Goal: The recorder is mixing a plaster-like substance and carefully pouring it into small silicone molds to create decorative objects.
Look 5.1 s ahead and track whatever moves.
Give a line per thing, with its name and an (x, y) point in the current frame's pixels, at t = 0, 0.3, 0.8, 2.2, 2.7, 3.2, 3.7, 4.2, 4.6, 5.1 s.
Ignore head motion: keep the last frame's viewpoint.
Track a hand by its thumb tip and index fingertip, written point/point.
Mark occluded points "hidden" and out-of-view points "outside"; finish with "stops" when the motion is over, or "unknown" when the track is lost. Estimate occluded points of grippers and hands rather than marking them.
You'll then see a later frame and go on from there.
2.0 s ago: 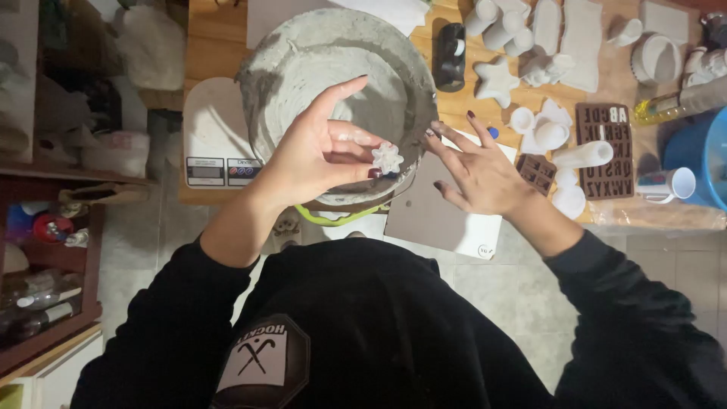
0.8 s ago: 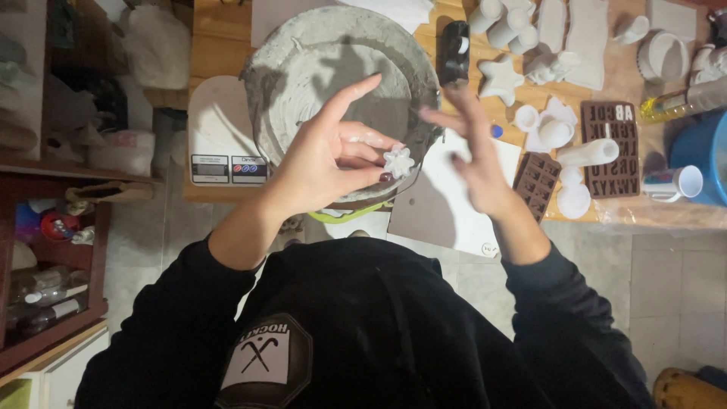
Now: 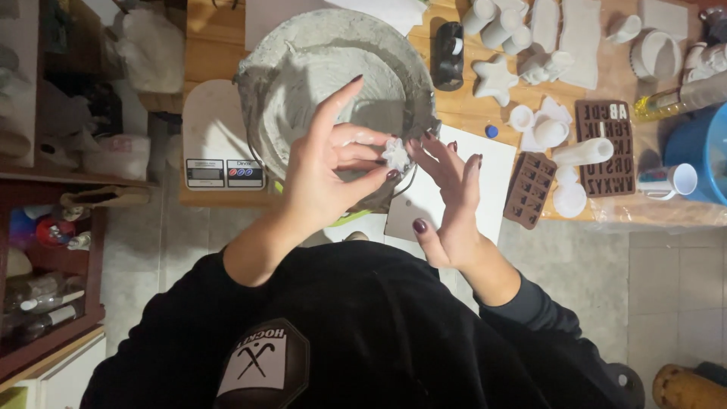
small snowflake silicone mold: (395, 153) (393, 144) (387, 142) (441, 168) (441, 168) (441, 168) (442, 176) (447, 175) (453, 170) (459, 172)
gray plaster-coated bucket with green handle: (337, 105) (337, 105) (337, 105) (336, 127) (303, 110) (308, 109) (299, 128) (301, 134) (311, 135) (316, 135)
left hand: (388, 175)/(355, 82) (391, 163)/(344, 88) (383, 157)/(337, 90) (407, 207)/(407, 192) (328, 198)/(326, 181) (345, 203)/(345, 186) (343, 217)/(349, 212) (338, 224)/(339, 216) (343, 220)/(340, 209) (348, 219)/(340, 206)
right hand: (418, 216)/(480, 157) (416, 217)/(483, 159) (450, 168)/(495, 110) (485, 217)/(481, 200) (347, 194)/(344, 179) (448, 178)/(462, 171) (457, 173)/(468, 164) stops

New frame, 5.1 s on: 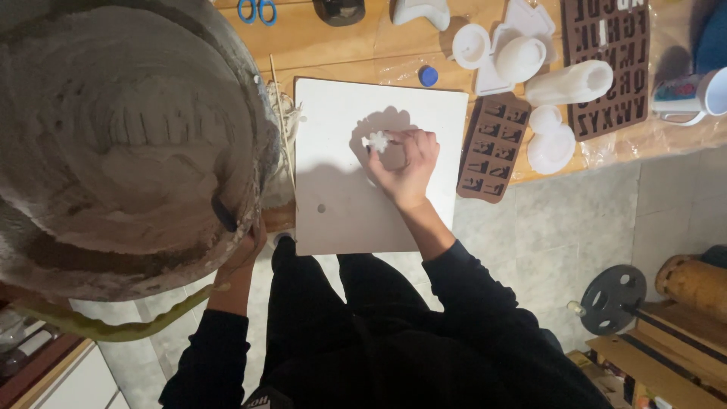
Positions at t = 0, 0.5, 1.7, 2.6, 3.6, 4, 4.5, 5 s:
left hand: (251, 213)/(235, 199) (348, 174)/(351, 152) (374, 151)/(372, 125) unknown
right hand: (373, 152)/(387, 137) (396, 153)/(398, 141) (397, 143)/(393, 132) unknown

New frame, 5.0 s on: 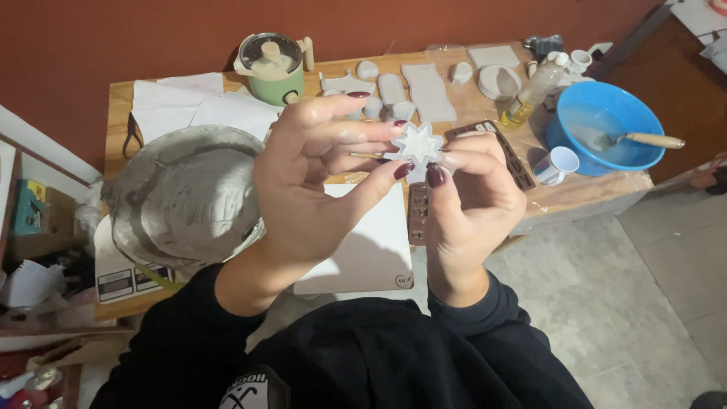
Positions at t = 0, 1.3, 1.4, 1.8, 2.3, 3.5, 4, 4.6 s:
small snowflake silicone mold: (418, 147) (428, 165) (423, 163) (428, 160) (421, 158) (429, 161) (426, 160) (422, 159)
left hand: (393, 169)/(358, 113) (396, 175)/(369, 121) (391, 172)/(364, 121) (397, 175)/(366, 117) (395, 172)/(360, 125) (398, 171)/(372, 124) (398, 175)/(369, 119) (406, 180)/(379, 117)
right hand: (434, 171)/(437, 166) (453, 182)/(453, 174) (449, 186)/(451, 177) (443, 176)/(447, 174) (436, 174)/(440, 172) (451, 170)/(445, 167) (446, 169)/(440, 170) (445, 168)/(436, 163)

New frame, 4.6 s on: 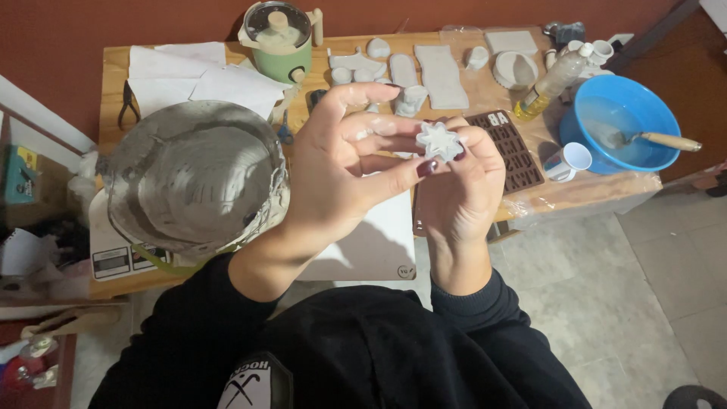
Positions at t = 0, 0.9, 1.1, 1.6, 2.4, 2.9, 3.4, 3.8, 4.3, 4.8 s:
small snowflake silicone mold: (438, 142) (431, 135) (429, 133) (406, 125) (418, 135) (425, 169) (409, 187) (365, 229) (350, 230) (348, 223)
left hand: (420, 165)/(394, 93) (420, 163)/(374, 87) (417, 162)/(372, 81) (381, 144)/(361, 82) (392, 161)/(358, 88) (400, 175)/(383, 125) (382, 201)/(371, 149) (360, 235)/(351, 218) (336, 239)/(332, 222) (329, 246)/(328, 229)
right hand: (462, 152)/(452, 147) (445, 149)/(457, 139) (443, 146)/(453, 140) (462, 138)/(446, 144) (432, 142)/(436, 144) (440, 172)/(445, 166) (421, 188)/(423, 186) (378, 230)/(376, 224) (353, 243)/(357, 221) (350, 233)/(354, 209)

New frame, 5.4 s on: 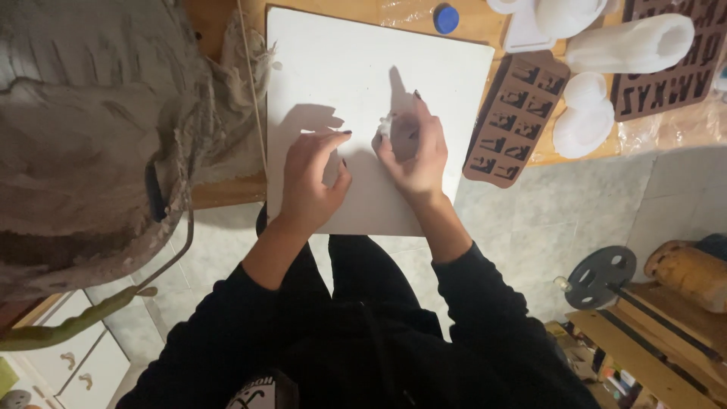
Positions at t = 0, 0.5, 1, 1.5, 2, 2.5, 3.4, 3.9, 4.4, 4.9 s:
small snowflake silicone mold: (385, 127) (392, 124) (392, 125) (416, 181) (493, 239) outside hidden hidden hidden hidden
left hand: (342, 166)/(348, 138) (342, 165)/(348, 136) (343, 168)/(349, 139) (387, 180)/(419, 157) (460, 240)/(488, 201) outside/(663, 372) unknown
right hand: (385, 139)/(420, 96) (386, 136)/(436, 94) (386, 139)/(440, 97) (411, 219)/(534, 146) (520, 323)/(670, 226) outside unknown

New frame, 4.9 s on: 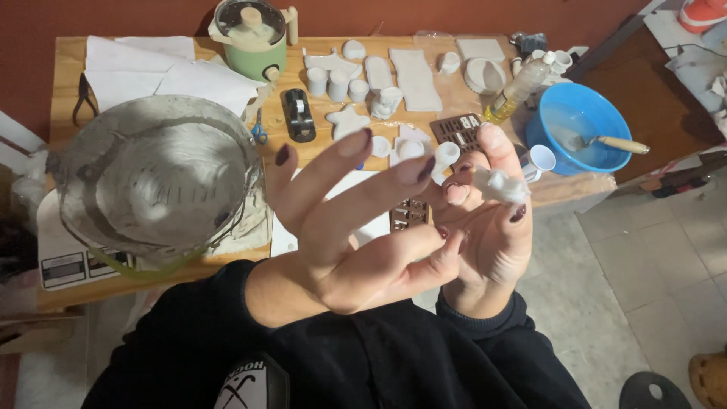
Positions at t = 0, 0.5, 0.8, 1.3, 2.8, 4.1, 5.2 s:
small snowflake silicone mold: (500, 185) (421, 192) (397, 197) (368, 193) (361, 188) (362, 195) (360, 196)
left hand: (439, 236)/(426, 235) (386, 201)/(397, 170) (383, 225)/(382, 182) (357, 217)/(352, 188) (353, 212)/(347, 186) (359, 220)/(351, 186) (351, 215)/(351, 189)
right hand: (521, 210)/(485, 149) (424, 208)/(496, 155) (403, 220)/(455, 168) (409, 230)/(417, 148) (382, 232)/(400, 155) (379, 205)/(406, 159) (383, 219)/(366, 184)

